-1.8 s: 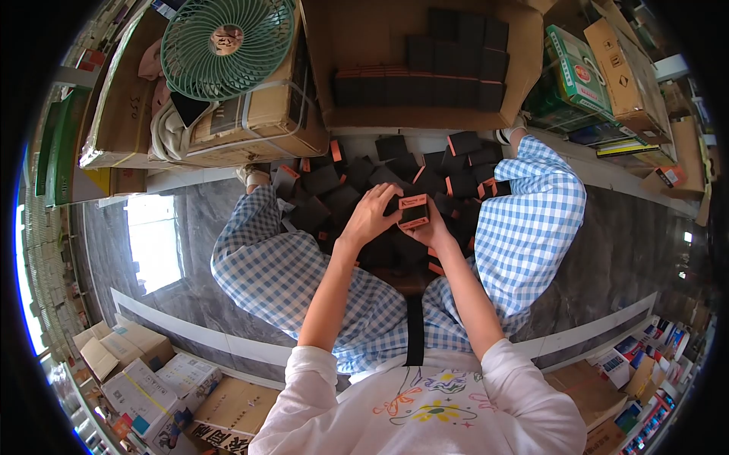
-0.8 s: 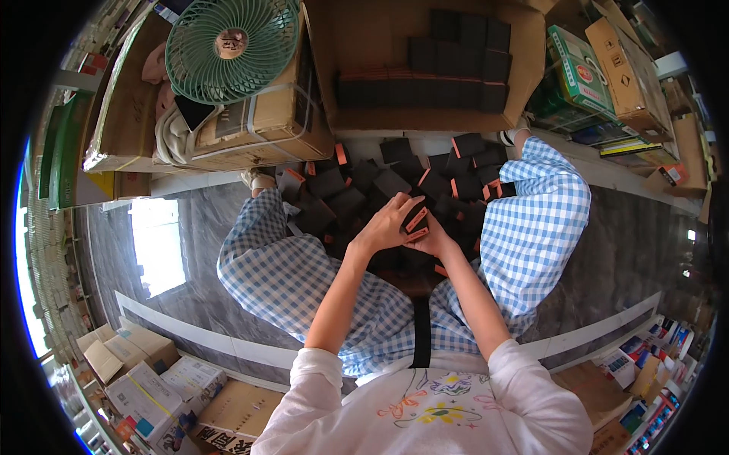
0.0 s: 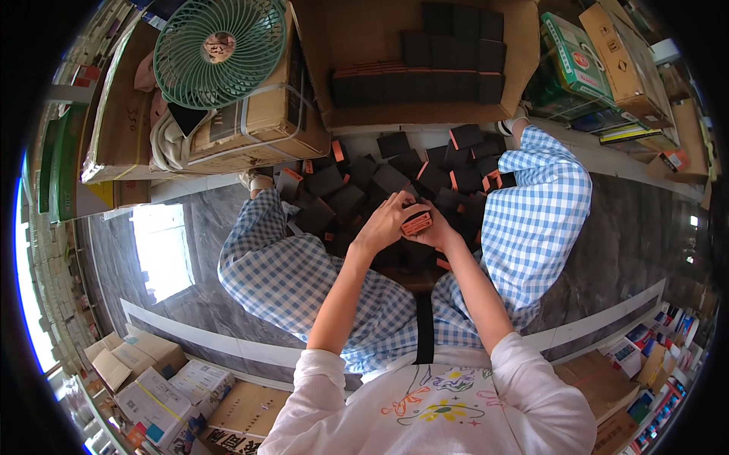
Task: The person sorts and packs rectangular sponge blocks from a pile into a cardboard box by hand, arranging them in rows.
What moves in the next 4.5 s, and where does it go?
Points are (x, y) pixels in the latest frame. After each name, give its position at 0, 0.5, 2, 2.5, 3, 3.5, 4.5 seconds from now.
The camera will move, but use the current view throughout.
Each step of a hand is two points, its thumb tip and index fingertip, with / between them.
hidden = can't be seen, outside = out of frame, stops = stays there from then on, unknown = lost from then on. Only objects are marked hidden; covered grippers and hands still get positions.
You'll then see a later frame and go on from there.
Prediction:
stack of black and orange sponge blocks: (417, 220) (415, 211) (397, 186) (413, 186) (408, 186) (407, 178) (383, 45)
left hand: (396, 224)/(427, 207) (391, 219)/(416, 198) (406, 198)/(387, 191) (408, 200)/(391, 182) (398, 200)/(388, 173) (399, 194)/(384, 172) (376, 52)/(362, 37)
right hand: (426, 199)/(405, 204) (428, 194)/(407, 196) (415, 191)/(413, 180) (429, 181)/(423, 177) (421, 185)/(422, 176) (419, 181)/(422, 170) (416, 47)/(416, 43)

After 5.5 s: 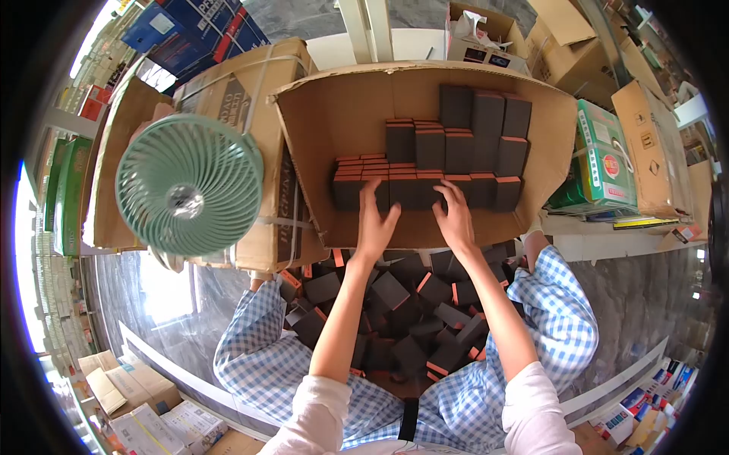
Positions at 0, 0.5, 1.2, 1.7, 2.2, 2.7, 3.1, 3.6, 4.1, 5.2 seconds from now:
black and orange sponge block: (287, 287) (287, 287) (287, 287) (287, 287) (287, 287) (287, 287) (290, 285) (279, 293) (304, 317) hidden
left hand: (395, 205)/(379, 179) (379, 316)/(376, 297) (370, 320)/(369, 307) (297, 310)/(286, 296) (276, 267)/(269, 262) (284, 256)/(275, 254) (285, 263)/(274, 263) (299, 291)/(282, 277) (344, 327)/(344, 312) (376, 335)/(369, 313)
right hand: (439, 202)/(439, 189) (422, 291)/(430, 278) (411, 332)/(415, 321) (394, 332)/(397, 324) (404, 333)/(404, 326) (409, 331)/(409, 323) (414, 325)/(415, 317) (408, 330)/(409, 322) stops

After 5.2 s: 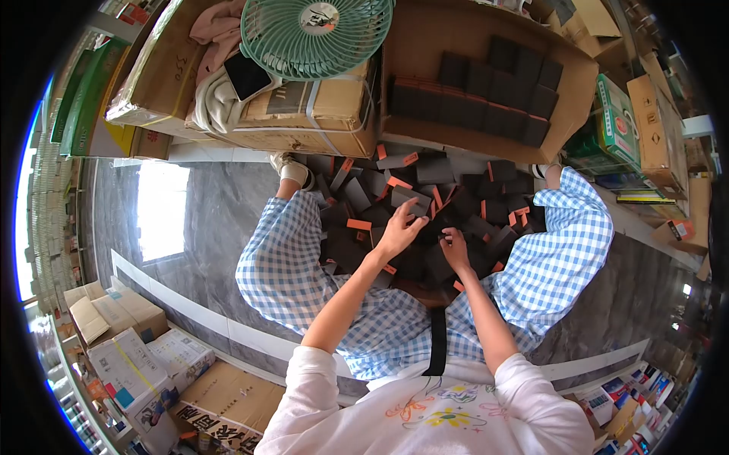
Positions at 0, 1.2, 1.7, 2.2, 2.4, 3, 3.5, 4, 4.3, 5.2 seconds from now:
black and orange sponge block: hidden hidden hidden hidden hidden hidden hidden (423, 245) (418, 243) (401, 240)
black and orange sponge block: hidden hidden hidden hidden hidden (451, 225) (467, 224) (482, 211) hidden hidden
left hand: (423, 218)/(416, 200) (352, 222)/(351, 213) (330, 228)/(322, 229) (333, 226)/(325, 235) (340, 224)/(332, 227) (377, 220)/(375, 224) (358, 237)/(350, 235) (396, 231)/(400, 228) (413, 239)/(412, 216) (408, 263)/(406, 228)
right hand: (442, 239)/(443, 231) (403, 256)/(415, 232) (408, 256)/(419, 234) (397, 264)/(420, 234) (400, 263)/(420, 235) (451, 233)/(456, 222) (460, 226)/(474, 215) (459, 227)/(472, 215) (460, 229)/(470, 221) (441, 236)/(448, 226)

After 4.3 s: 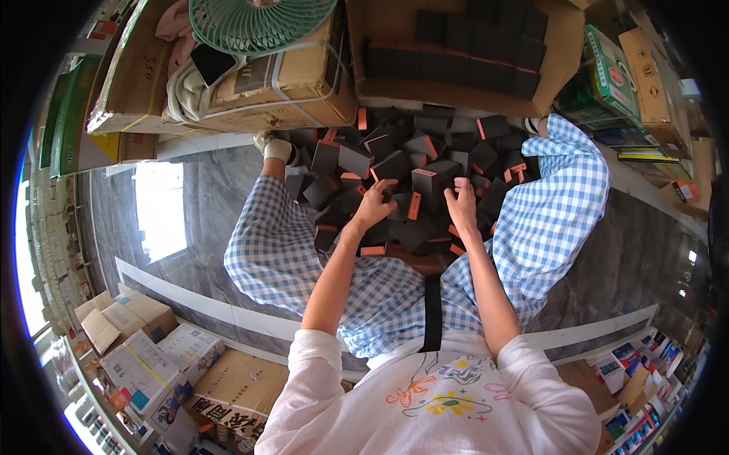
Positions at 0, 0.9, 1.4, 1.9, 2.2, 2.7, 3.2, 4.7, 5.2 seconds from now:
black and orange sponge block: (404, 206) (386, 204) (382, 188) (381, 183) (370, 172) (393, 192) (396, 207) (409, 183) (409, 184)
black and orange sponge block: hidden (420, 186) (415, 184) (421, 179) (417, 187) (418, 197) (418, 205) (425, 180) (424, 181)
left hand: (398, 202)/(395, 179) (395, 227)/(390, 191) (393, 207)/(383, 170) (387, 202)/(387, 165) (375, 191)/(373, 154) (387, 212)/(404, 174) (397, 229)/(418, 181) (415, 201)/(411, 159) (411, 201)/(414, 165)
right hand: (447, 188)/(458, 179) (428, 197)/(434, 186) (430, 195)/(433, 182) (436, 187)/(438, 177) (434, 192)/(433, 184) (429, 194)/(423, 181) (428, 196)/(420, 186) (417, 190)/(437, 167) (416, 192)/(434, 170)

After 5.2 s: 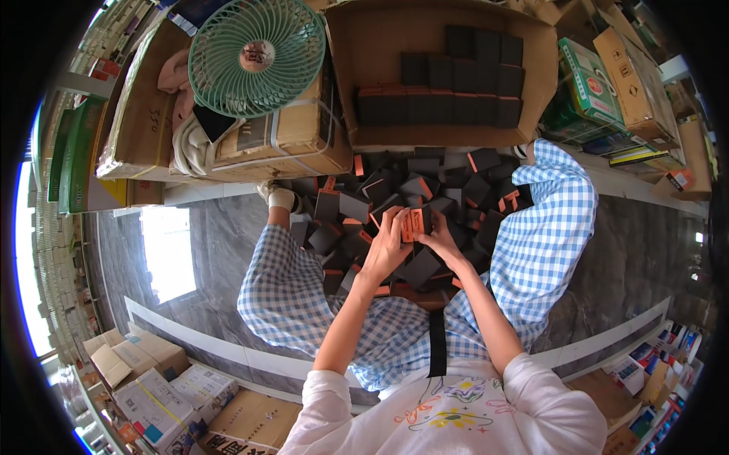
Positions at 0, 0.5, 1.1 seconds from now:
black and orange sponge block: (406, 227) (414, 225) (408, 208)
black and orange sponge block: (420, 222) (420, 224) (412, 208)
left hand: (409, 244)/(408, 210) (402, 227)/(398, 217) (393, 214)/(391, 205)
right hand: (414, 234)/(429, 210) (414, 249)/(434, 201) (428, 215)/(455, 190)

